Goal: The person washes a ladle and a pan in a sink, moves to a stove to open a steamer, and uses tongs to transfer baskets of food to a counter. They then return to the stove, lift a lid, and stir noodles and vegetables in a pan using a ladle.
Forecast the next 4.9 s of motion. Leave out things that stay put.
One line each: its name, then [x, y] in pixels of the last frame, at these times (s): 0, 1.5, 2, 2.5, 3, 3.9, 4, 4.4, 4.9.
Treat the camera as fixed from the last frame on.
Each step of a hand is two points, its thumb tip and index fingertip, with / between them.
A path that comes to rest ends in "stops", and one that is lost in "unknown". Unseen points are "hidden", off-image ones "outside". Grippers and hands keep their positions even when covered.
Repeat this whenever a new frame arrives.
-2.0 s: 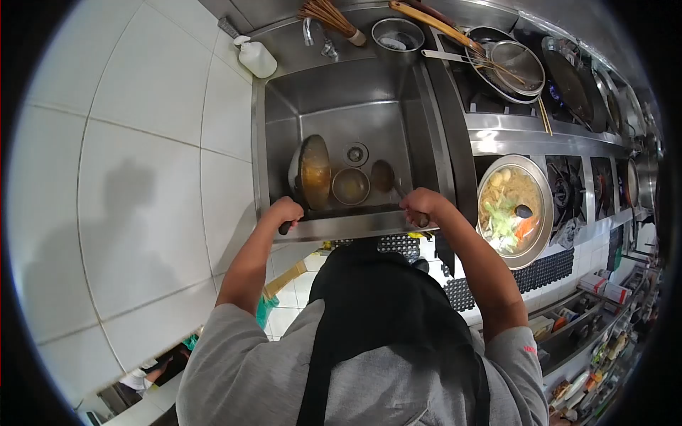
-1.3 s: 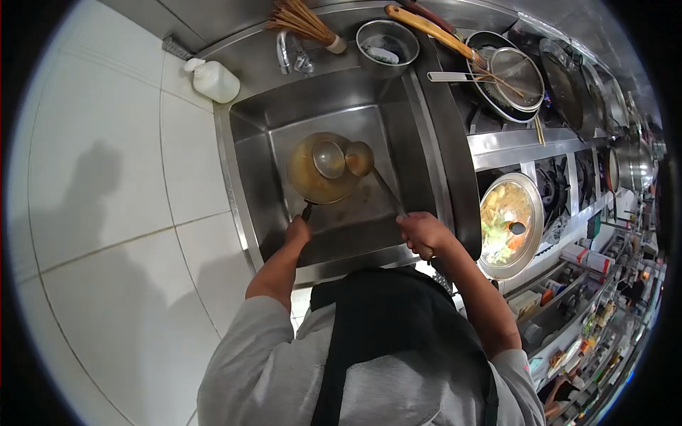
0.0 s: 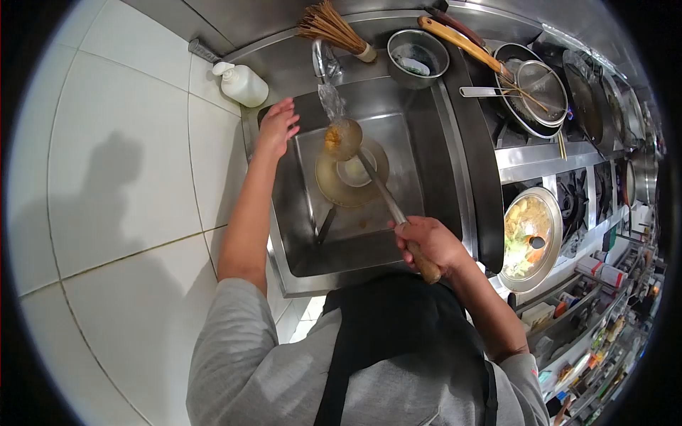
long steel ladle with wooden handle: [379, 190] [394, 196] [425, 180] [402, 224] [426, 206] [405, 204] [402, 210] [400, 210] [408, 220]
blue-white sponge: [412, 66] [412, 66] [422, 61] [357, 141] [364, 154] [359, 133] [359, 137] [367, 137] [375, 155]
left hand: [291, 108]/[290, 100] [379, 134]/[367, 117] [425, 54]/[421, 49] [367, 146]/[375, 134] [377, 137]/[372, 139] [364, 131]/[348, 124] [361, 140]/[357, 128] [368, 146]/[361, 121] [364, 162]/[368, 150]
right hand: [400, 229]/[392, 232] [439, 258]/[441, 235] [449, 262]/[458, 235] [448, 288]/[444, 262] [441, 269]/[449, 238] [428, 250]/[414, 243] [432, 258]/[413, 250] [434, 258]/[412, 256] [437, 263]/[415, 261]

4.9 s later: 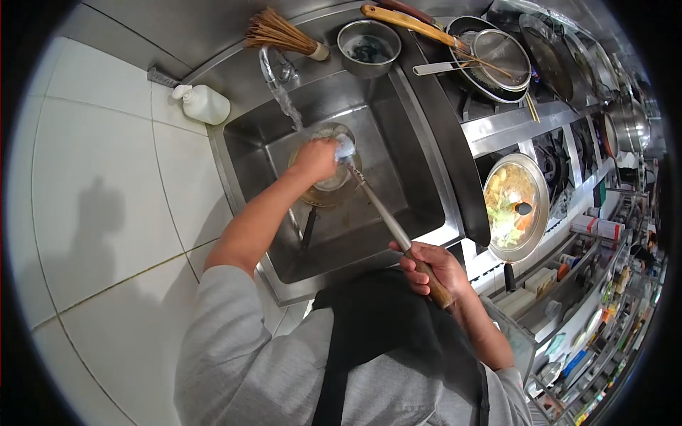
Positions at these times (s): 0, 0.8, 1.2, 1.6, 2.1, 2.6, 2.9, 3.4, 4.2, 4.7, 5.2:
long steel ladle with wooden handle: [379, 207] [380, 204] [381, 209] [379, 204] [352, 188] [368, 165] [342, 173] [333, 165] [340, 166] [354, 178] [358, 175]
blue-white sponge: [343, 150] [349, 135] [340, 137] [352, 107] [367, 54] stops
left hand: [332, 158]/[333, 146] [341, 141]/[342, 132] [334, 141]/[330, 134] [353, 110]/[351, 112] [301, 105]/[307, 101] [305, 107]/[313, 109] [312, 123]/[319, 127] [314, 219]/[303, 213] [311, 216]/[298, 212] [306, 124]/[302, 126] [304, 125]/[311, 128]
right hand: [417, 245]/[395, 246] [412, 249]/[393, 248] [407, 250]/[392, 249] [406, 240]/[391, 240] [372, 228]/[366, 226] [420, 229]/[419, 201] [377, 218]/[376, 192] [356, 170]/[343, 182] [369, 175]/[353, 187] [390, 226]/[390, 208] [414, 232]/[407, 203]

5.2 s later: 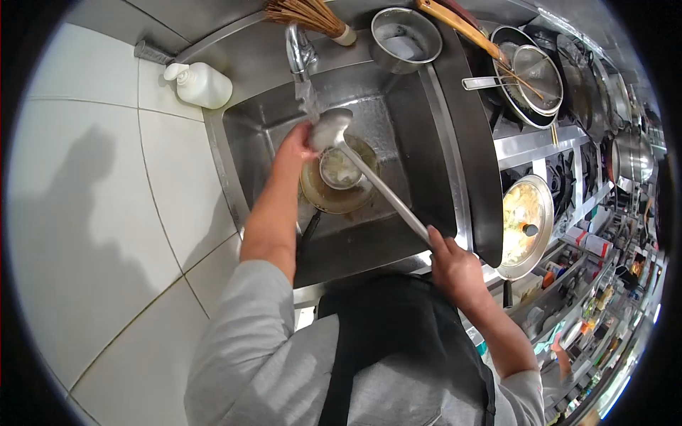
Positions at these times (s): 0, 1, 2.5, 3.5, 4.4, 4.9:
long steel ladle with wooden handle: [384, 190] [360, 189] [444, 287] [504, 338] [558, 293] [550, 303]
left hand: [316, 116]/[323, 119] [315, 136]/[313, 137] [337, 133]/[325, 122] [497, 357]/[482, 350] [526, 286]/[524, 290] [510, 302]/[513, 300]
right hand: [437, 258]/[434, 229] [371, 201]/[361, 208] [470, 327]/[471, 320] [490, 357]/[487, 356] [550, 309]/[549, 312] [544, 315]/[543, 319]

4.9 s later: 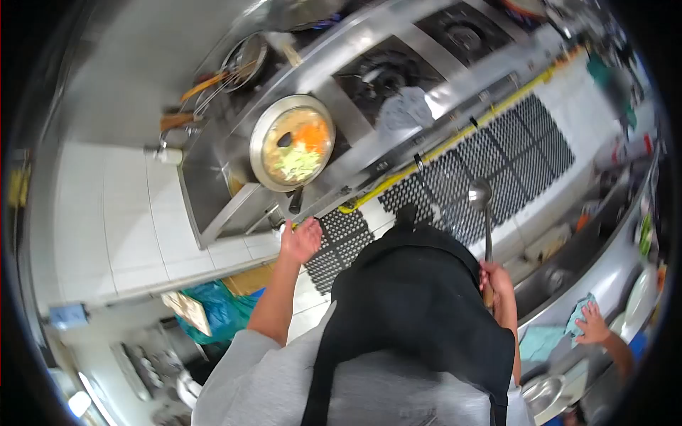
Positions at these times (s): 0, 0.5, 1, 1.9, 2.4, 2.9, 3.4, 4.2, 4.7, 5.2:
long steel ladle with wooden handle: [488, 236] [482, 271] [495, 266] [514, 195] [563, 159] [534, 35] [438, 23] hidden hidden [495, 18]
grey cloth: [405, 111] [405, 111] [408, 112] [380, 99] [447, 59] stops
left hand: [289, 215]/[315, 219] [340, 253]/[338, 256] [415, 127]/[411, 113] [381, 107]/[372, 94] [446, 67]/[445, 54] [532, 47]/[542, 64] [454, 39]/[446, 46] unknown
right hand: [482, 260]/[484, 269] [477, 281]/[475, 285] [488, 283]/[487, 285] [506, 222]/[505, 228] [566, 192]/[565, 190] [566, 73]/[563, 68] [583, 83]/[580, 81] [616, 147]/[614, 149] [614, 172]/[610, 173] [632, 117]/[631, 121]

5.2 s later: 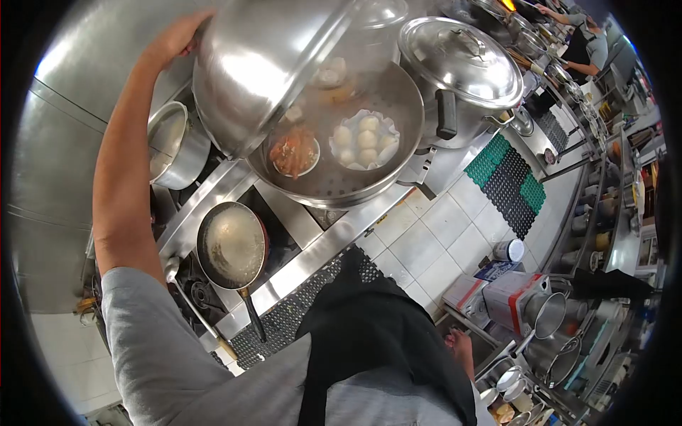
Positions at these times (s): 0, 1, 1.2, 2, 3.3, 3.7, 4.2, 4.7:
domed steel steamer lid: [266, 66] [209, 162] [191, 204] [176, 315] hidden hidden hidden hidden

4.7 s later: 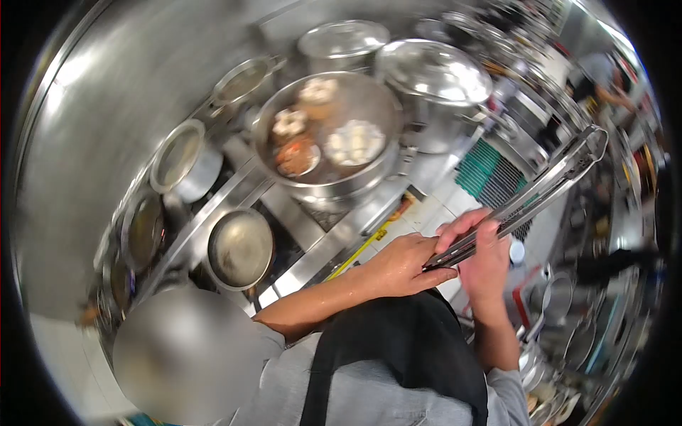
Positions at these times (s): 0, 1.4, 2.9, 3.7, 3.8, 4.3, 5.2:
long metal tongs: [517, 204] [307, 125] outside [576, 335] [542, 217] [380, 69] [402, 119]
bamboo basket of orange food: [297, 158] [286, 147] outside hidden hidden hidden hidden
left hand: [445, 280]/[440, 255] [301, 262]/[306, 254] outside/[388, 425] [366, 342]/[367, 335] [352, 319]/[356, 313] [307, 253]/[314, 250] [328, 252]/[335, 250]
right hand: [510, 220]/[479, 217] [310, 73]/[317, 102] outside [608, 358]/[590, 322] [610, 217]/[558, 185] [362, 72]/[358, 95] [470, 94]/[445, 122]

